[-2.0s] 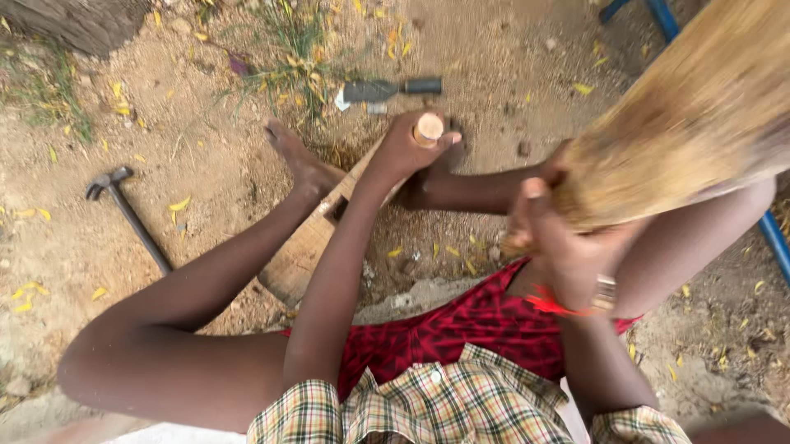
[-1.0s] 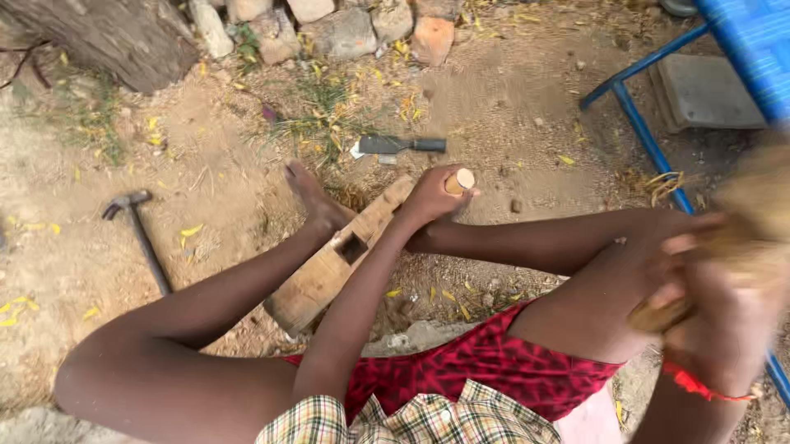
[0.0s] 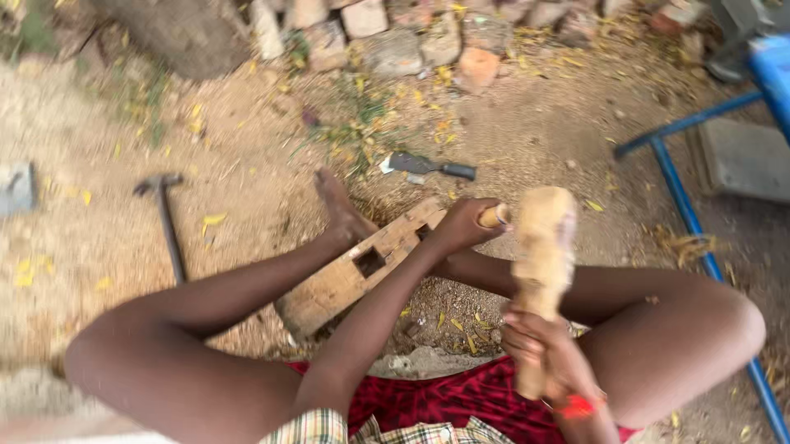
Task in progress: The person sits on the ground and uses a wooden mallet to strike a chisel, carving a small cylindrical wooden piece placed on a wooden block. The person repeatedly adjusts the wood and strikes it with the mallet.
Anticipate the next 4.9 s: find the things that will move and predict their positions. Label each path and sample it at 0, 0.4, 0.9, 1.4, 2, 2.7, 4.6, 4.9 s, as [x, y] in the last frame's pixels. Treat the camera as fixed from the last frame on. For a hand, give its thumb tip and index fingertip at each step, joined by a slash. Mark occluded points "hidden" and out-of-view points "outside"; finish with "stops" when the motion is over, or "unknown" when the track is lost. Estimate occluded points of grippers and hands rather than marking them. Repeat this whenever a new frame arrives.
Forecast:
wooden mallet: [541, 277] [691, 285] [781, 330] [763, 374] [746, 389] [753, 421] [747, 410] [728, 401]
wooden-handled chisel with blue rings: [485, 218] [501, 211] [508, 204] [476, 207] [430, 211] [462, 217] [469, 206] [470, 210]
left hand: [505, 226]/[503, 194] [536, 220]/[520, 214] [540, 212]/[530, 213] [482, 232]/[481, 236] [460, 202]/[472, 199] [498, 185]/[507, 192] [509, 175]/[512, 187] [504, 227]/[479, 219]
right hand: [519, 312]/[514, 305] [631, 333]/[633, 321] [735, 316]/[755, 319] [771, 331]/[780, 332] [740, 346]/[746, 349] [735, 370]/[733, 370] [765, 398]/[760, 391] [782, 395]/[763, 392]

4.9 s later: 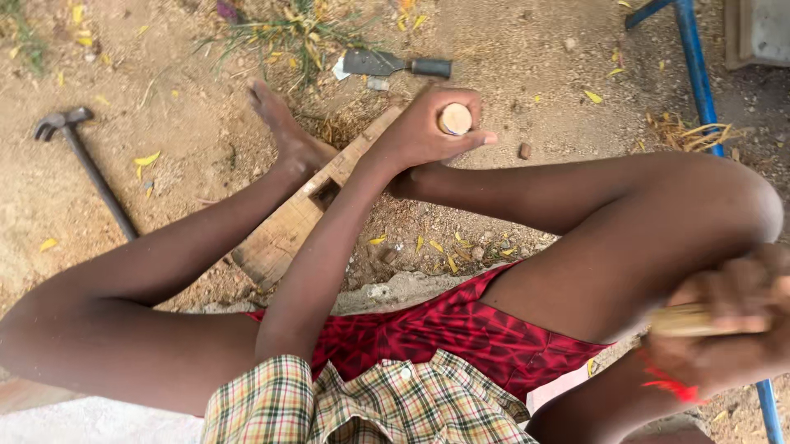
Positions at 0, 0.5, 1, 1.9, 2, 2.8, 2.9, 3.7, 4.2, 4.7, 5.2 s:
wooden mallet: [741, 321] [599, 161] [492, 157] [616, 99] [453, 159] [729, 189] [698, 167] [643, 166] [654, 164] [635, 166] [634, 150]
wooden-handled chisel with blue rings: [449, 125] [450, 125] [414, 127] [410, 118] [401, 119] [336, 128] [341, 124] [387, 138] [465, 106] [391, 123] [453, 86]
left hand: [491, 143]/[461, 135] [485, 141]/[461, 132] [450, 144]/[433, 132] [450, 125]/[439, 97] [444, 121]/[439, 85] [315, 124]/[309, 103] [317, 111]/[314, 94] [413, 144]/[422, 141] [486, 124]/[494, 101] [423, 133]/[418, 123] [484, 99]/[487, 81]
right hand: outside/[783, 309] [526, 263]/[529, 235] [468, 232]/[472, 210] [484, 171]/[527, 132] [454, 236]/[455, 222] [649, 235]/[691, 221] [629, 231]/[678, 213] [589, 217]/[631, 198] [602, 211]/[642, 190] [590, 224]/[631, 199] [587, 221]/[627, 191]

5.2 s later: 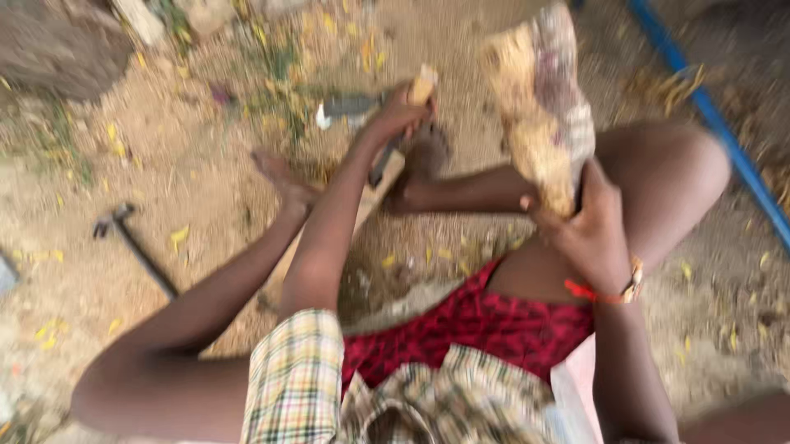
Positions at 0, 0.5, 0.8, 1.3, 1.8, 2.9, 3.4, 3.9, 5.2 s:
wooden mallet: [547, 130] [549, 141] [543, 140] [558, 135] [527, 149] [519, 145] [510, 142] [502, 148] [464, 158]
wooden-handled chisel with blue rings: [405, 117] [346, 205] [353, 184] [392, 120] [355, 143] [323, 145] [326, 149] [327, 144] [392, 149]
left hand: [434, 120]/[434, 104] [378, 216]/[371, 212] [384, 190]/[377, 185] [414, 127]/[402, 98] [383, 129]/[380, 128] [344, 127]/[327, 109] [346, 119]/[346, 131] [342, 118]/[347, 132] [415, 159]/[402, 132]
right hand: [528, 204]/[555, 167] [533, 207]/[559, 174] [531, 203]/[560, 166] [532, 202]/[555, 174] [519, 207]/[545, 175] [512, 211]/[535, 176] [497, 209]/[517, 183] [494, 210]/[510, 184] [467, 234]/[461, 217]

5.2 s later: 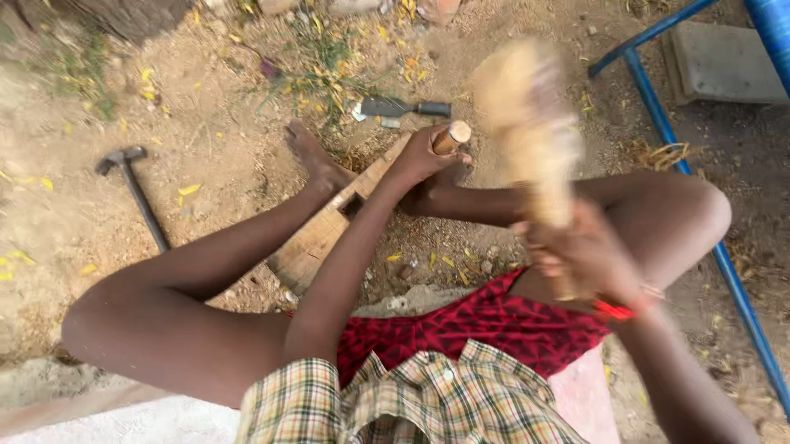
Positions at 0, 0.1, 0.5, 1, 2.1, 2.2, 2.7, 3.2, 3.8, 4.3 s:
wooden mallet: [541, 160] [664, 131] [482, 217] [523, 214] [519, 208] [521, 207] [522, 204] [527, 205] [528, 205] [538, 208]
wooden-handled chisel with blue rings: [442, 146] [441, 149] [428, 154] [399, 154] [386, 134] [386, 133] [404, 140] [442, 100] [426, 137] [384, 107]
left hand: [463, 160]/[453, 133] [464, 167]/[457, 135] [456, 170]/[456, 136] [425, 154]/[407, 151] [411, 122]/[388, 116] [408, 120]/[384, 116] [430, 132]/[415, 126] [454, 97]/[449, 68] [447, 138]/[444, 129] [397, 84]/[389, 79]
right hand: [527, 227]/[522, 213] [616, 212]/[610, 200] [476, 275]/[474, 259] [497, 264]/[501, 254] [500, 253]/[501, 245] [500, 251]/[502, 245] [503, 249]/[503, 242] [504, 245]/[508, 241] [511, 248]/[513, 246] [521, 246]/[519, 240]

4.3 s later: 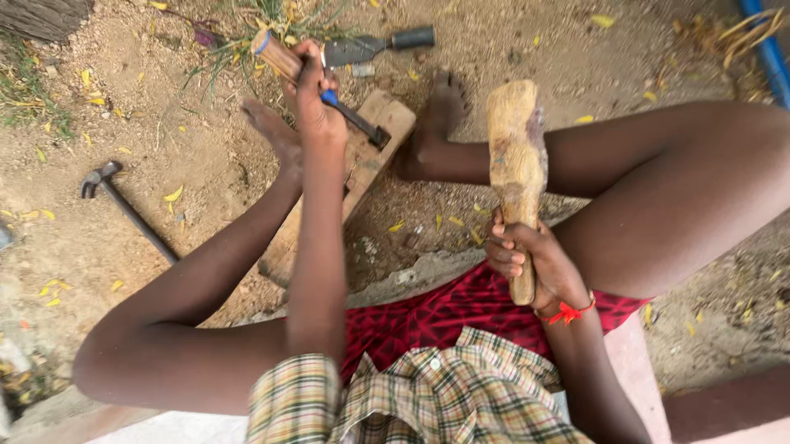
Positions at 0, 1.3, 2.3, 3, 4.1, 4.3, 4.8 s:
wooden mallet: [518, 179] [489, 193] [461, 203] [457, 207] [462, 216] stops
wooden-handled chisel with blue rings: [316, 89] [522, 254] [504, 262] [498, 258] [510, 269] stops
wooden block with square holes: [338, 191] [338, 191] [262, 157] [279, 180] [345, 207] [346, 209] [286, 209]
left hand: [322, 56]/[312, 50] [417, 240]/[371, 179] [291, 196]/[235, 122] [274, 173]/[253, 125] [336, 218]/[322, 185] [331, 218]/[318, 192] [312, 224]/[296, 193]
right hand: [503, 231]/[501, 222] [487, 239]/[489, 211] [471, 257]/[473, 213] [470, 253]/[472, 211] [478, 269]/[483, 223] stops

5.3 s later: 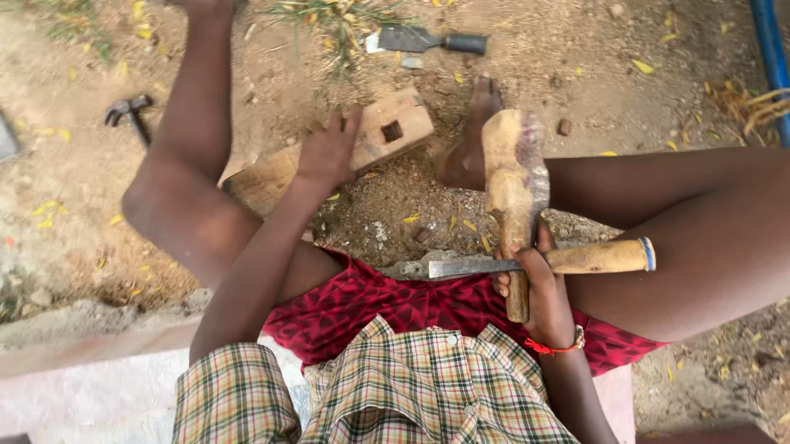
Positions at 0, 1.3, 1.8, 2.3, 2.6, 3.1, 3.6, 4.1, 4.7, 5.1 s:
wooden mallet: [516, 203] [486, 170] [491, 196] [510, 197] [487, 202] [466, 206] [471, 207] [479, 203] [500, 130] [530, 85]
wooden-handled chisel with blue rings: [547, 260] [550, 240] [328, 125] [353, 116] [343, 123] [336, 137] [352, 136] [356, 105] [364, 99] [352, 100]
wooden block with square holes: [331, 154] [335, 176] stops
left hand: [350, 179]/[354, 105] [553, 286]/[548, 193] [365, 110]/[349, 89] [377, 109]/[369, 88] [373, 113]/[363, 110] [356, 109]/[342, 108] [375, 138]/[363, 105] [380, 78]/[359, 86] [393, 72]/[386, 91] [370, 68]/[361, 85]
right hand: [518, 252]/[523, 216] [484, 261]/[494, 223] [467, 252]/[485, 214] [486, 246]/[501, 223] [467, 253]/[482, 222] [453, 261]/[469, 218] [457, 264]/[471, 221] [461, 258]/[479, 218] [478, 181]/[485, 182] [494, 177]/[504, 160]

